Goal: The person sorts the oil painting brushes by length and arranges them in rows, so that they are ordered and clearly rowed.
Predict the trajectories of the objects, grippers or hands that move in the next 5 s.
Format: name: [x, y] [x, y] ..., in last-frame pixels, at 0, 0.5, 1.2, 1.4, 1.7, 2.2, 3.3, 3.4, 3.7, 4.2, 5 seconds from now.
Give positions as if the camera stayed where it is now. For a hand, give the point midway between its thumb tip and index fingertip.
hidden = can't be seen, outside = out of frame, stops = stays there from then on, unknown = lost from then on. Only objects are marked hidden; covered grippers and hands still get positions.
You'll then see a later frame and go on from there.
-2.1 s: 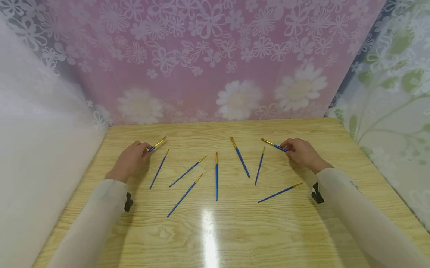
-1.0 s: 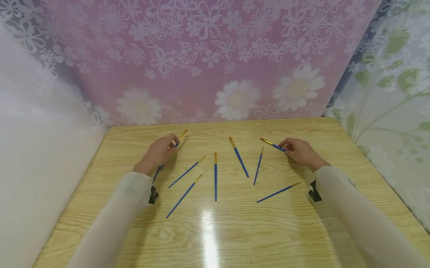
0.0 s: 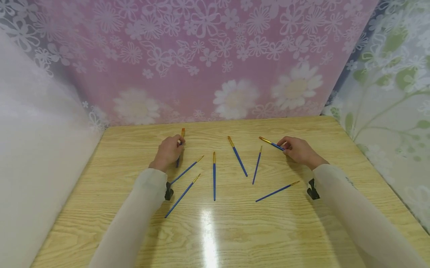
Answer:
blue fine-tip paintbrush: [185, 171] [185, 171] [185, 171] [185, 171] [185, 171] [188, 171] [176, 180] [175, 180] [170, 185] [164, 195] [163, 199]
left hand: [189, 144] [190, 145] [195, 156] [197, 163] [198, 167] [197, 167] [186, 171] [184, 172] [179, 177] [173, 186] [172, 190]

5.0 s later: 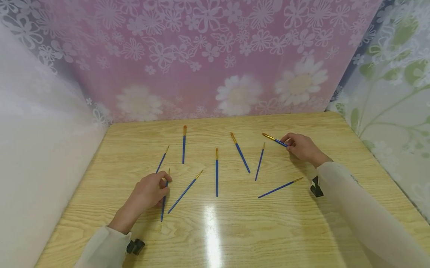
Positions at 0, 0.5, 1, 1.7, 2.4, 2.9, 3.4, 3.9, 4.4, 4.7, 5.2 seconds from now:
blue fine-tip paintbrush: [185, 191] [185, 191] [185, 191] [187, 192] [189, 192] [188, 190] [180, 193] [176, 195] stops
left hand: [174, 186] [176, 182] [192, 183] [199, 185] [200, 186] [196, 183] [189, 183] [184, 185] [182, 186] [182, 186] [179, 178]

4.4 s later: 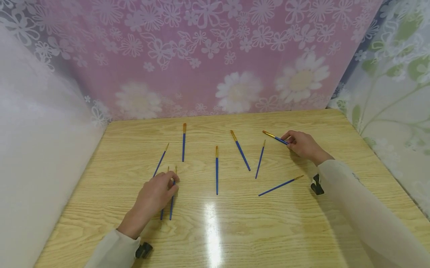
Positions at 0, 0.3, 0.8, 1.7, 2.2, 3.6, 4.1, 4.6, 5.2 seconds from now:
blue fine-tip paintbrush: [159, 164] [159, 164] [159, 164] [159, 163] [159, 164] [156, 159] [163, 163] [172, 170] [181, 188]
left hand: [182, 184] [182, 185] [179, 176] [167, 158] [168, 159] [165, 157] [171, 158] [180, 169] [189, 186]

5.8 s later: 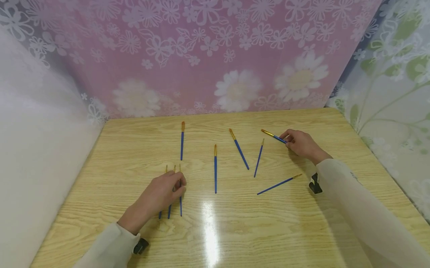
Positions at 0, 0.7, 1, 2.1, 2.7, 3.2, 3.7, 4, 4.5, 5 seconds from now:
blue wide-tip paintbrush: [216, 169] [216, 169] [216, 169] [217, 169] [215, 165] [213, 161] [189, 148] [178, 145] [174, 143] [175, 142]
left hand: [189, 187] [189, 188] [192, 180] [223, 163] [223, 166] [219, 161] [196, 147] [187, 143] [182, 141] [182, 140]

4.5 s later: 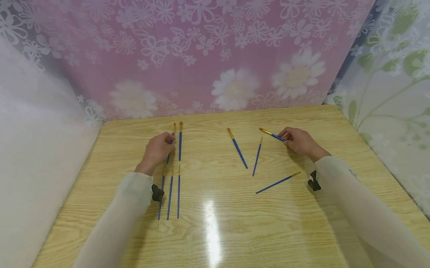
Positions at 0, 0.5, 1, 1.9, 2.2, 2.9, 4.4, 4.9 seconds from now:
blue wide-tip paintbrush: [280, 138] [280, 138] [280, 138] [281, 135] [261, 140] [218, 144] [187, 142] [188, 141]
right hand: [285, 139] [286, 139] [285, 140] [283, 136] [263, 138] [220, 145] [189, 143] [190, 142]

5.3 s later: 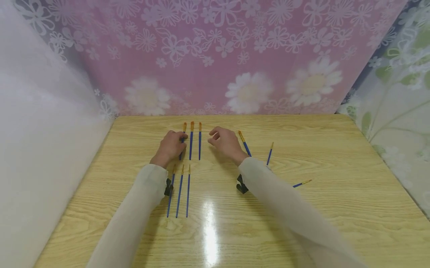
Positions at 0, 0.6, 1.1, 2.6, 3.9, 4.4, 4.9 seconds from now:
blue wide-tip paintbrush: [248, 151] [248, 151] [248, 152] [227, 145] [207, 142] stops
right hand: [214, 137] [246, 138] [250, 148] [228, 142] [209, 141] [209, 142] [216, 143]

